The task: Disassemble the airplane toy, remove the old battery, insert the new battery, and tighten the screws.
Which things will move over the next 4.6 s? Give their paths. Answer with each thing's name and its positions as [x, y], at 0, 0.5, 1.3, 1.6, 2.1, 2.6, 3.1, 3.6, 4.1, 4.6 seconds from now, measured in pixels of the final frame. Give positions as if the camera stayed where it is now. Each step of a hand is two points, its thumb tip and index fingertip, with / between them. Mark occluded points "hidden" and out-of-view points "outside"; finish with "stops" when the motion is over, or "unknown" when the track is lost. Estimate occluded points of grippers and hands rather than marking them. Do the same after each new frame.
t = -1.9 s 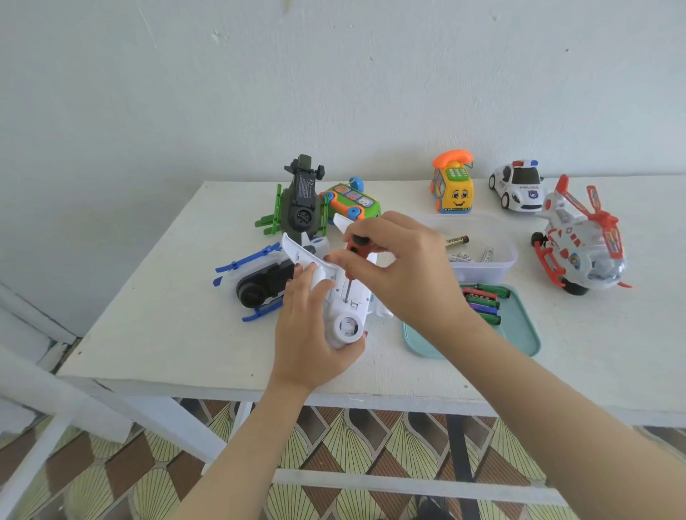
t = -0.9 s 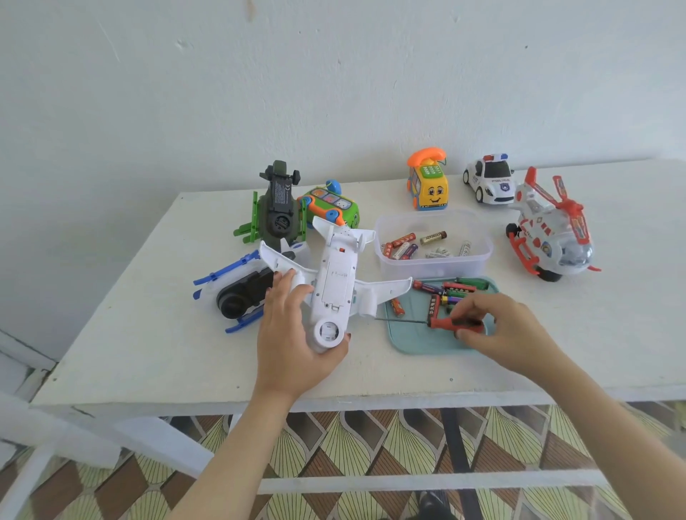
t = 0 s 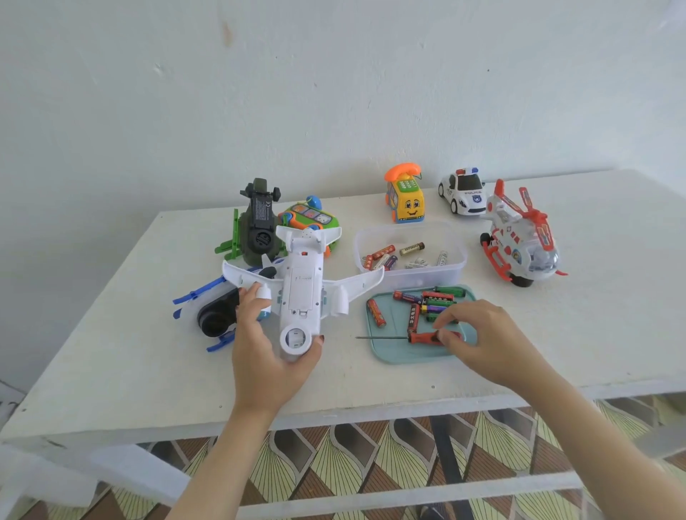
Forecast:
white and light blue toy airplane: [303, 287] [358, 220] [680, 89] outside [619, 211] [595, 209] [571, 191] [563, 183] [557, 182] [557, 182]
left hand: [317, 334]/[271, 294] [378, 273]/[328, 235] outside/[608, 106] outside [678, 245]/[679, 215] [639, 233]/[637, 203] [599, 191]/[596, 189] [597, 178]/[594, 180] [614, 137]/[626, 123] [436, 211]/[452, 191]
right hand: [439, 332]/[434, 329] [442, 280]/[418, 284] outside/[643, 152] outside [645, 223]/[677, 216] [637, 227]/[642, 212] [606, 201]/[610, 191] [598, 195]/[600, 188] [630, 144]/[632, 127] [509, 193]/[490, 188]

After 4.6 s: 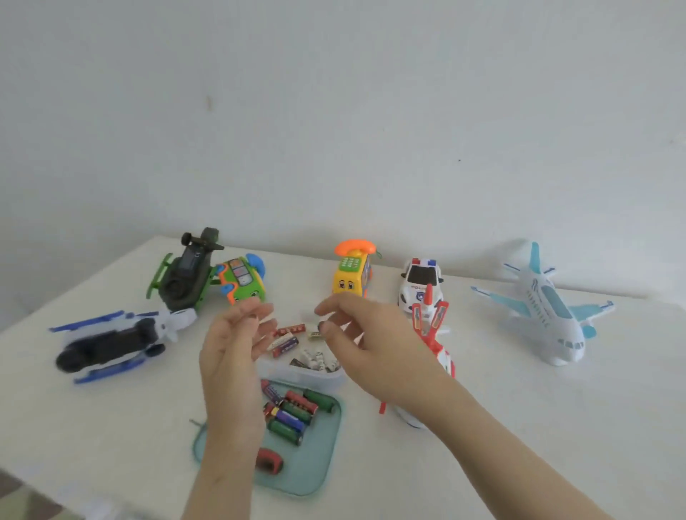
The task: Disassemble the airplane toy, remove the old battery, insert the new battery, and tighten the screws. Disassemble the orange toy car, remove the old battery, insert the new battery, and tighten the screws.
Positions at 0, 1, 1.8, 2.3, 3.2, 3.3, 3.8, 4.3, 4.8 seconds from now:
red-handled screwdriver: [263, 459] [258, 415] [272, 407] [279, 355] [343, 382] [343, 381] [335, 373] [298, 355] [286, 345]
orange and green toy car: [240, 280] [240, 280] [240, 280] [240, 280] [253, 273] [262, 273] [248, 286] [196, 353] [176, 355]
blue, white and black toy helicopter: [116, 343] [116, 343] [98, 348] [92, 350] stops
green battery cover: hidden hidden hidden hidden hidden hidden [243, 273] [194, 337] [173, 337]
left hand: [251, 317]/[262, 302] [52, 387]/[42, 363] [80, 371]/[52, 328] [55, 366]/[33, 318] [251, 297]/[231, 289] [256, 298]/[239, 286] [236, 309]/[222, 278] [190, 398]/[169, 330] [173, 404]/[155, 334]
right hand: [321, 320]/[310, 308] [188, 413]/[176, 415] [185, 391]/[166, 388] [183, 351]/[172, 343] [260, 370]/[249, 360] [262, 370]/[249, 362] [253, 364]/[245, 352] [213, 356]/[207, 351] [199, 323]/[200, 331]

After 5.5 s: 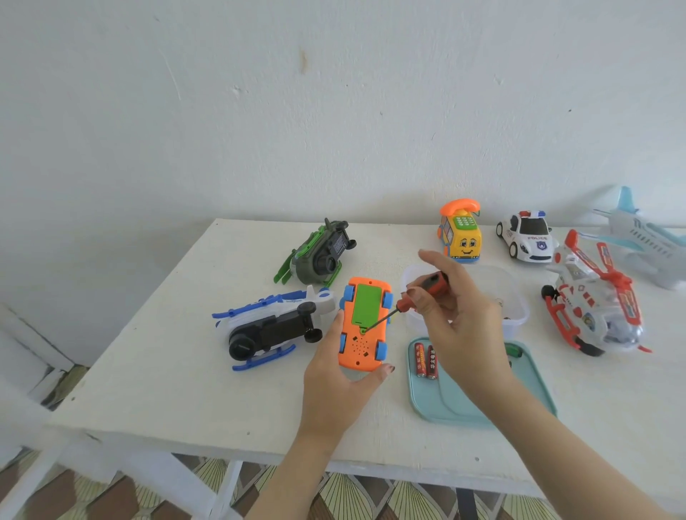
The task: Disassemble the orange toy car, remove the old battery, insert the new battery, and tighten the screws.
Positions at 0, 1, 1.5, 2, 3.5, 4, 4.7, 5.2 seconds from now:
red-handled screwdriver: [407, 302] [394, 308] [387, 298] [383, 294] [385, 299] [384, 297] [386, 300] [407, 318]
right hand: [413, 290]/[418, 255] [392, 303]/[388, 261] [389, 279]/[396, 242] [387, 275]/[382, 252] [374, 272]/[377, 250] [387, 272]/[387, 240] [389, 281]/[384, 248] [403, 318]/[417, 310]

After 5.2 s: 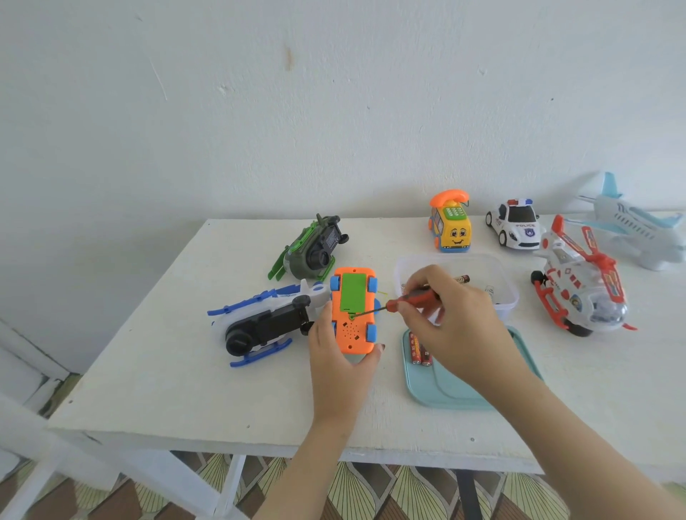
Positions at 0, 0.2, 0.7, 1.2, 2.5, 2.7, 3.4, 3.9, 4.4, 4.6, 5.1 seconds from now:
red-handled screwdriver: [400, 305] [407, 319] [419, 335] [407, 331] [400, 326] [401, 318] [407, 296] [440, 287] [487, 270] [484, 258] [477, 249]
orange and green toy car: [354, 311] [354, 310] [355, 318] [354, 317] [364, 320] [358, 318] [332, 315] [368, 303] [418, 295] [422, 284] [417, 237]
green battery cover: [353, 293] [356, 292] [364, 303] [362, 304] [369, 305] [368, 298] [375, 313] hidden hidden hidden hidden
white AA battery: hidden hidden hidden hidden hidden hidden hidden [396, 297] [434, 293] [439, 283] [428, 233]
left hand: [376, 347]/[332, 301] [364, 346]/[328, 299] [373, 343]/[341, 291] [377, 326]/[343, 284] [382, 326]/[346, 292] [378, 334]/[340, 292] [368, 329]/[321, 290] [383, 336]/[344, 278] [427, 336]/[405, 275] [427, 316]/[412, 269] [418, 263]/[406, 221]
right hand: [396, 305]/[409, 296] [402, 322]/[411, 316] [418, 336]/[429, 347] [403, 326]/[414, 333] [396, 315]/[405, 322] [400, 307]/[410, 312] [409, 292]/[412, 317] [412, 287]/[404, 294] [454, 284]/[469, 286] [459, 264]/[463, 275] [483, 247]/[473, 268]

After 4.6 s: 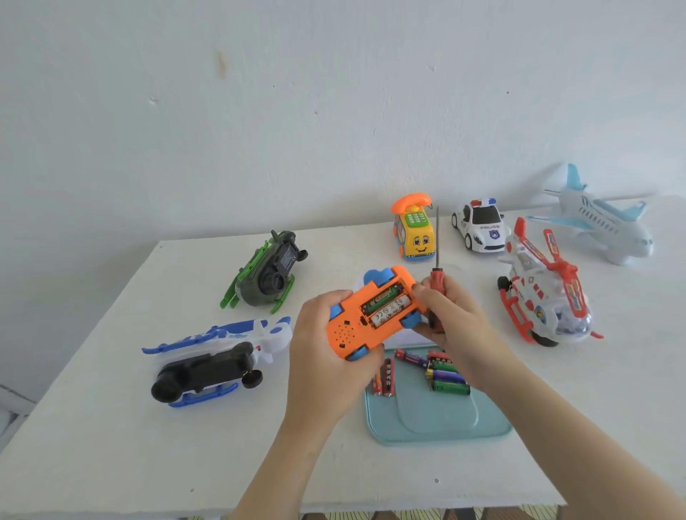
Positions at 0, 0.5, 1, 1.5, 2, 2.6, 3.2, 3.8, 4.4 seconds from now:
red-handled screwdriver: [437, 279] [432, 266] [434, 264] [434, 271] [436, 261] [438, 279] [424, 274] [435, 261] [435, 260]
orange and green toy car: [372, 313] [366, 258] [369, 255] [368, 259] [368, 253] [377, 255] [375, 250] [372, 250] [369, 252]
white AA battery: [390, 311] [389, 238] [395, 236] [395, 241] [399, 233] [409, 237] [406, 231] stops
left hand: [381, 347]/[358, 300] [372, 285]/[351, 244] [371, 279]/[350, 241] [364, 283]/[348, 245] [370, 275]/[350, 240] [377, 278]/[359, 240] [379, 274]/[357, 239] [376, 272]/[358, 240] [372, 273]/[352, 239]
right hand: [412, 286]/[416, 298] [438, 263]/[429, 287] [435, 266]/[435, 274] [437, 273]/[434, 281] [442, 261]/[435, 268] [437, 279]/[435, 288] [421, 273]/[418, 279] [435, 262]/[430, 268] [439, 257]/[434, 267]

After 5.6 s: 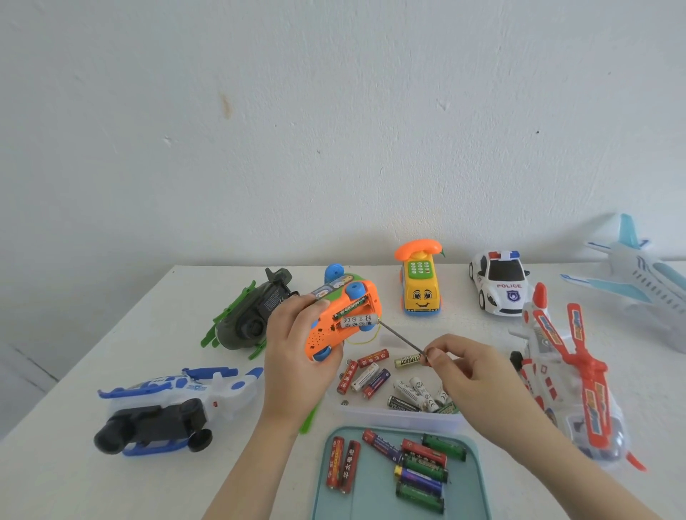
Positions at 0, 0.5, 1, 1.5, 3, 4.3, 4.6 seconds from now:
red-handled screwdriver: [426, 354] [423, 354] [409, 336] [418, 325] [408, 346] [384, 350] [384, 350]
white AA battery: [358, 321] [374, 387] stops
left hand: [336, 339]/[322, 301] [336, 340]/[347, 312] [355, 334]/[327, 293] [356, 339]/[332, 298] [349, 342]/[331, 298] [352, 333]/[329, 298] [357, 333]/[333, 298]
right hand: [430, 346]/[421, 365] [426, 346]/[419, 362] [410, 333]/[403, 347] [420, 324]/[413, 336] [406, 345]/[399, 353] [379, 347]/[378, 353] [378, 347]/[377, 351]

